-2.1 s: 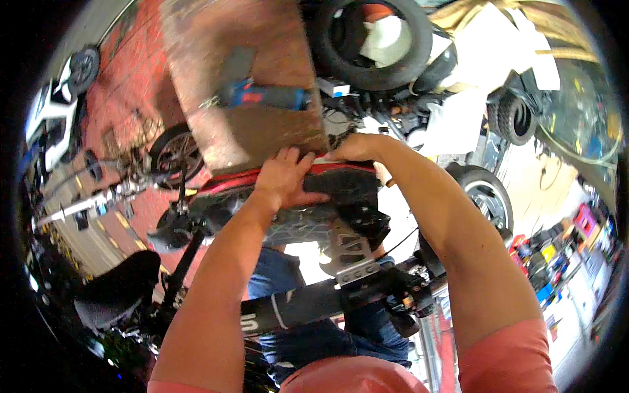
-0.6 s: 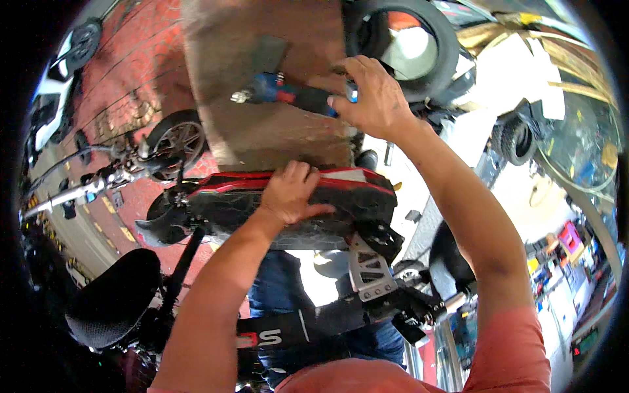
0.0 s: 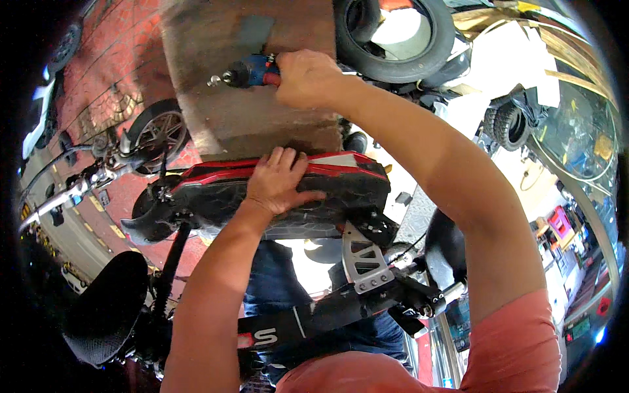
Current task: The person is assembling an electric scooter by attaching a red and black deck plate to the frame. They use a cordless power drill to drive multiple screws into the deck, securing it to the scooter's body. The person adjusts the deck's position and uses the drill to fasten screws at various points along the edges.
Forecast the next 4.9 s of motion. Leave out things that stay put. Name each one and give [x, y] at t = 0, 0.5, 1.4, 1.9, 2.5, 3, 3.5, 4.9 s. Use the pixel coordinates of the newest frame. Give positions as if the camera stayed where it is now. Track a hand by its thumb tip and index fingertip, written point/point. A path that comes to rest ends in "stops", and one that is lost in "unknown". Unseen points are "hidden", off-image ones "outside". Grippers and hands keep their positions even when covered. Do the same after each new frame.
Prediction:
blue cordless drill: [269, 72] [402, 99] [392, 119] [379, 122] [384, 122] [390, 124] [394, 124] [403, 127]
left hand: [320, 197]/[304, 157] [313, 195]/[303, 152] [331, 197]/[311, 158] [328, 197]/[309, 156] [330, 196]/[310, 155] stops
right hand: [284, 91]/[292, 73] [417, 116]/[418, 98] [413, 120]/[407, 109] [404, 123]/[397, 105] [404, 137]/[405, 109] [408, 139]/[411, 112] [410, 141]/[414, 115] [411, 150]/[405, 125]

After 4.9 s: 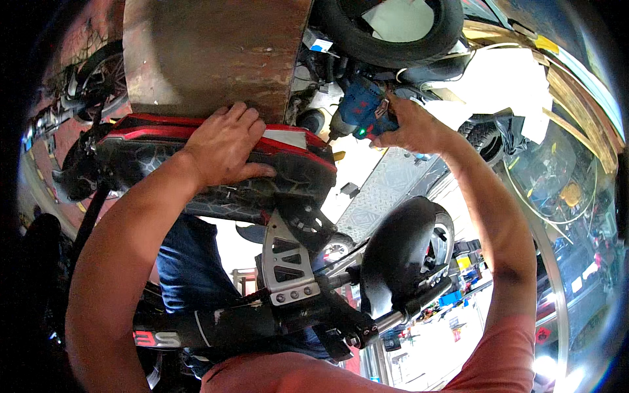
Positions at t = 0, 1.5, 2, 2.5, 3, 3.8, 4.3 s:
blue cordless drill: [370, 111] [342, 101] [341, 102] [340, 104] [343, 106] [350, 107] [363, 91]
left hand: [267, 173]/[255, 126] [267, 179]/[295, 135] [274, 179]/[299, 139] [276, 179]/[301, 138] [278, 180]/[302, 137] [292, 180]/[307, 141] [297, 164]/[305, 131]
right hand: [372, 140]/[372, 110] [362, 124]/[373, 102] [365, 127]/[372, 112] [365, 130]/[373, 112] [365, 132]/[376, 111] [368, 130]/[380, 101] [353, 126]/[381, 106]

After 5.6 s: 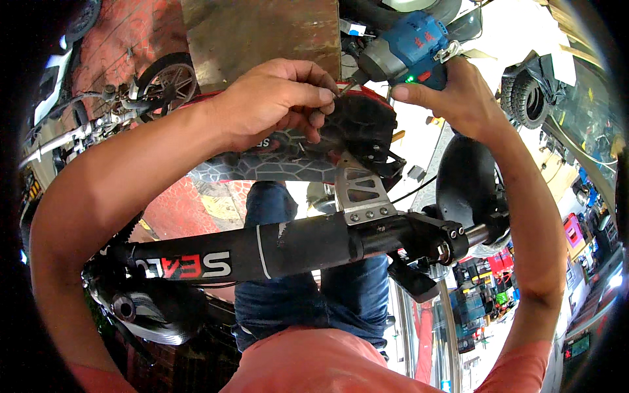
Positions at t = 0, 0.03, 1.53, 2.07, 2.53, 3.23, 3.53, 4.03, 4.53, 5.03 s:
blue cordless drill: [418, 57] [417, 55] [423, 61] [410, 57] [408, 52] [413, 49] [402, 59] [390, 65] [383, 64] [383, 69]
small metal screw: hidden hidden hidden [344, 102] [347, 100] [371, 91] [375, 102] [377, 104] hidden hidden
left hand: [330, 94]/[335, 94] [329, 93]/[334, 93] [305, 152]/[314, 144] [339, 98]/[340, 99] [344, 94]/[347, 95] [357, 85]/[349, 67] [346, 120]/[341, 87] [345, 125]/[339, 91] [347, 123]/[340, 88] [350, 124]/[341, 89]
right hand: [395, 97]/[426, 82] [394, 95]/[424, 81] [415, 96]/[428, 92] [404, 93]/[419, 74] [406, 90]/[423, 69] [417, 81]/[430, 71] [413, 85]/[426, 71] [408, 86]/[416, 67] [412, 78]/[411, 64] [414, 80]/[410, 63]

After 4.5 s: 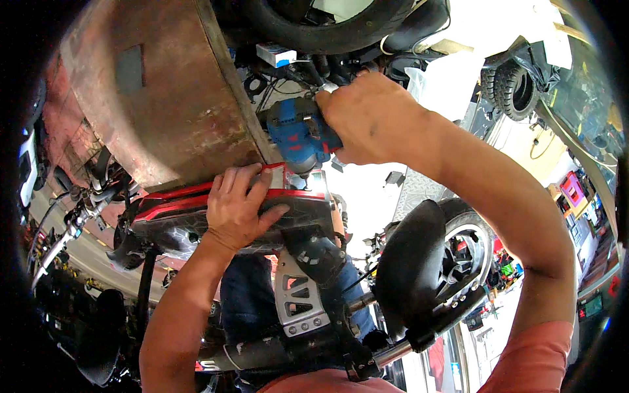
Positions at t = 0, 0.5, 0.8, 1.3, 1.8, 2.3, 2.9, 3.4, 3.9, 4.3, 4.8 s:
blue cordless drill: [307, 133] [310, 135] [313, 135] [320, 134] [337, 82] [383, 247] [308, 251] [323, 201] [329, 200] [317, 205] [315, 206]
left hand: [283, 208]/[268, 170] [286, 211]/[268, 173] [284, 210]/[270, 172] [284, 210]/[270, 174] [290, 199]/[273, 171] [261, 230]/[264, 221] [255, 237]/[256, 231] [215, 238]/[232, 241] [208, 244]/[223, 244] [208, 243]/[221, 245] [209, 247]/[221, 250]
right hand: [347, 142]/[345, 118] [351, 141]/[345, 114] [352, 144]/[346, 112] [354, 156]/[350, 110] [321, 125]/[359, 104] [344, 312]/[391, 242] [278, 301]/[331, 244] [280, 262]/[360, 224] [286, 257]/[350, 225] [277, 261]/[343, 229] [280, 261]/[344, 234]

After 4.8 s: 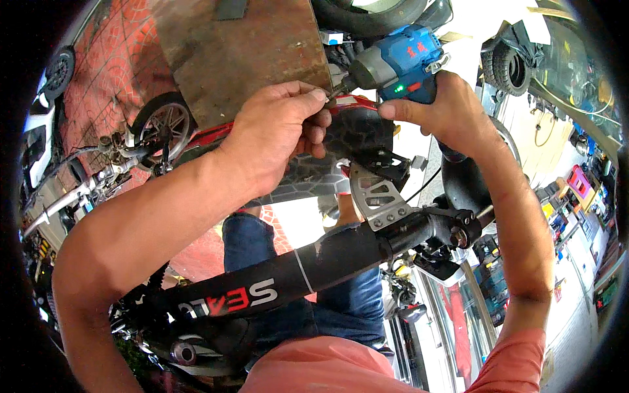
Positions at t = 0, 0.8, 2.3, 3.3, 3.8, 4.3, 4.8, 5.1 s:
blue cordless drill: [407, 69] [418, 74] [415, 65] [404, 62] [327, 24] [41, 155] [66, 140] [137, 96]
small metal screw: [327, 99] hidden hidden [308, 94] [119, 121] hidden [85, 165] [115, 149]
left hand: [324, 91]/[329, 103] [337, 168]/[339, 163] [316, 136]/[324, 124] [300, 91]/[304, 88] [94, 127]/[118, 101] unknown
right hand: [383, 110]/[420, 110] [398, 113]/[408, 109] [394, 105]/[408, 98] [390, 101]/[410, 103] [261, 126]/[319, 119] [33, 225]/[91, 173] [60, 174]/[93, 160] [134, 129]/[161, 110]

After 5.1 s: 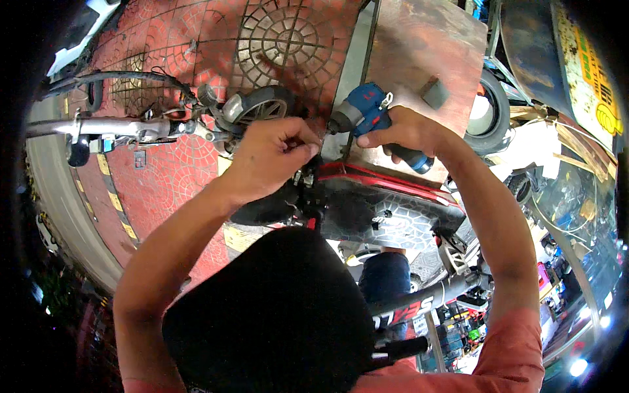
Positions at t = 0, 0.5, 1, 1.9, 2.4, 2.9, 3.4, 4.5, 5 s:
blue cordless drill: [369, 114] [350, 134] [354, 142] [348, 146] [349, 146] [347, 146] [349, 139] [515, 246] [516, 274]
left hand: [313, 152]/[311, 150] [314, 169]/[322, 165] [322, 172]/[328, 172] [312, 173]/[317, 169] [323, 170]/[322, 169] [324, 170]/[322, 170] [324, 169]/[320, 168] [426, 204]/[427, 197] [408, 226]/[411, 220]
right hand: [363, 148]/[376, 143] [351, 160]/[376, 144] [357, 168]/[377, 150] [363, 165]/[371, 145] [363, 164]/[370, 144] [361, 165]/[370, 144] [351, 165]/[372, 137] [526, 250]/[505, 245] [530, 289]/[505, 278]

